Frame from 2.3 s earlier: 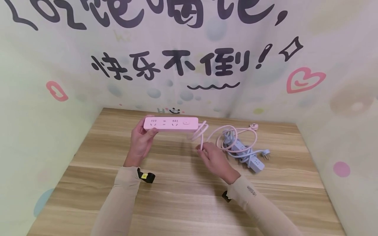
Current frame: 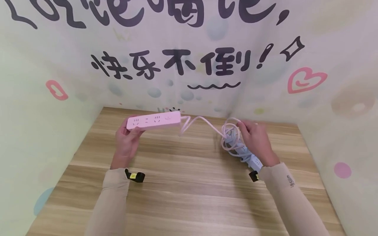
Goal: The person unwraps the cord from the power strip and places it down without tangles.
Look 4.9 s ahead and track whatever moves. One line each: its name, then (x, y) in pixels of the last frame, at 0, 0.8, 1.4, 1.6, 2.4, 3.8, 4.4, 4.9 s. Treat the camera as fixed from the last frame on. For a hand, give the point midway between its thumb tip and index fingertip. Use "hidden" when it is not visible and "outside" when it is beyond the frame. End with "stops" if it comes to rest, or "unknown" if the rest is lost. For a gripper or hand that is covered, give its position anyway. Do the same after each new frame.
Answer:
pink power strip: (154, 120) (146, 133) (151, 137) (152, 137) (155, 139) stops
left hand: (139, 121) (137, 137) (143, 145) (144, 145) (239, 162) (227, 135) (229, 135) (227, 130)
right hand: (237, 125) (224, 152) (220, 155) (222, 157) (264, 161) (261, 164) (256, 161) (254, 161)

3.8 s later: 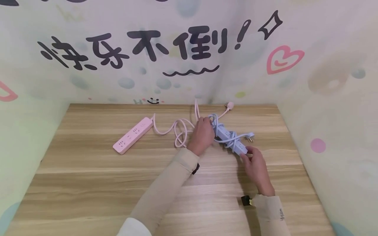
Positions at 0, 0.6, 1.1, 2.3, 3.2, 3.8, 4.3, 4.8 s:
blue power strip: (231, 140) (230, 139) (229, 137) (210, 140) (204, 140) (196, 141) (194, 136) (187, 127)
left hand: (210, 124) (211, 124) (209, 119) (186, 133) (181, 136) (173, 137) (169, 135) (165, 129)
right hand: (244, 150) (239, 148) (237, 148) (230, 142) (226, 133) (209, 133) (218, 127) (210, 145)

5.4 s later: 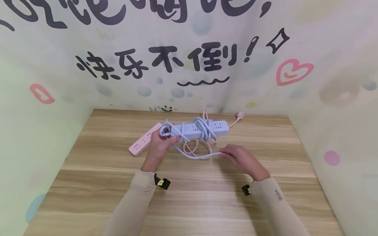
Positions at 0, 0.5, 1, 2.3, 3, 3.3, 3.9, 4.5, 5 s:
blue power strip: (200, 130) (201, 131) (204, 135) (213, 140) (219, 128) (219, 128) (218, 134) (219, 143) (226, 131)
left hand: (177, 133) (179, 133) (181, 136) (172, 130) (178, 146) (181, 152) (181, 144) (169, 134) (179, 162)
right hand: (219, 155) (223, 144) (219, 136) (225, 142) (230, 132) (231, 131) (232, 137) (231, 143) (238, 134)

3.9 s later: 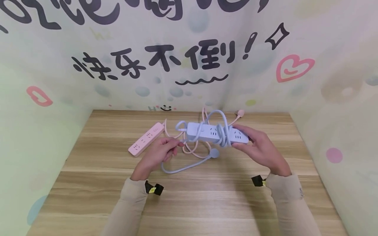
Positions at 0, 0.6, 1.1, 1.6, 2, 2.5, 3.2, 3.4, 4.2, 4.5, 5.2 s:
blue power strip: (217, 134) (218, 142) (225, 130) (228, 122) (226, 123) (225, 124) (217, 132) (216, 134) (214, 137) (211, 138) (205, 139)
left hand: (180, 144) (168, 134) (178, 162) (193, 187) (197, 178) (181, 143) (193, 130) (193, 133) (194, 137) (190, 137) (183, 137)
right hand: (231, 136) (230, 142) (238, 133) (241, 127) (238, 126) (237, 127) (230, 134) (229, 134) (228, 137) (233, 128) (220, 139)

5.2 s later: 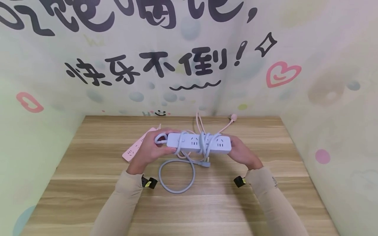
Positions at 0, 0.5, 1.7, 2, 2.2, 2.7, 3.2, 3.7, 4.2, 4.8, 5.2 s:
blue power strip: (199, 143) (199, 151) (185, 133) (182, 131) (181, 134) (187, 148) (190, 153) (185, 144) (175, 130) (172, 131) (179, 140)
left hand: (177, 142) (177, 148) (162, 137) (158, 135) (156, 137) (163, 146) (167, 150) (165, 145) (155, 137) (151, 139) (156, 145)
right hand: (214, 143) (214, 140) (226, 137) (221, 144) (216, 144) (220, 132) (228, 121) (233, 129) (232, 149) (226, 148) (221, 143)

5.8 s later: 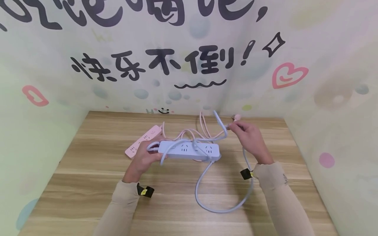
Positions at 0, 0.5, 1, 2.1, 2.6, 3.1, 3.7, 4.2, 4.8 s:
blue power strip: (190, 150) (182, 139) (164, 124) (184, 151) (185, 147) (175, 128) (182, 139) (187, 160) (191, 178)
left hand: (168, 149) (160, 142) (146, 133) (163, 149) (166, 145) (158, 136) (162, 142) (167, 158) (176, 171)
right hand: (228, 126) (246, 124) (257, 139) (249, 132) (254, 125) (247, 136) (247, 136) (259, 129) (260, 129)

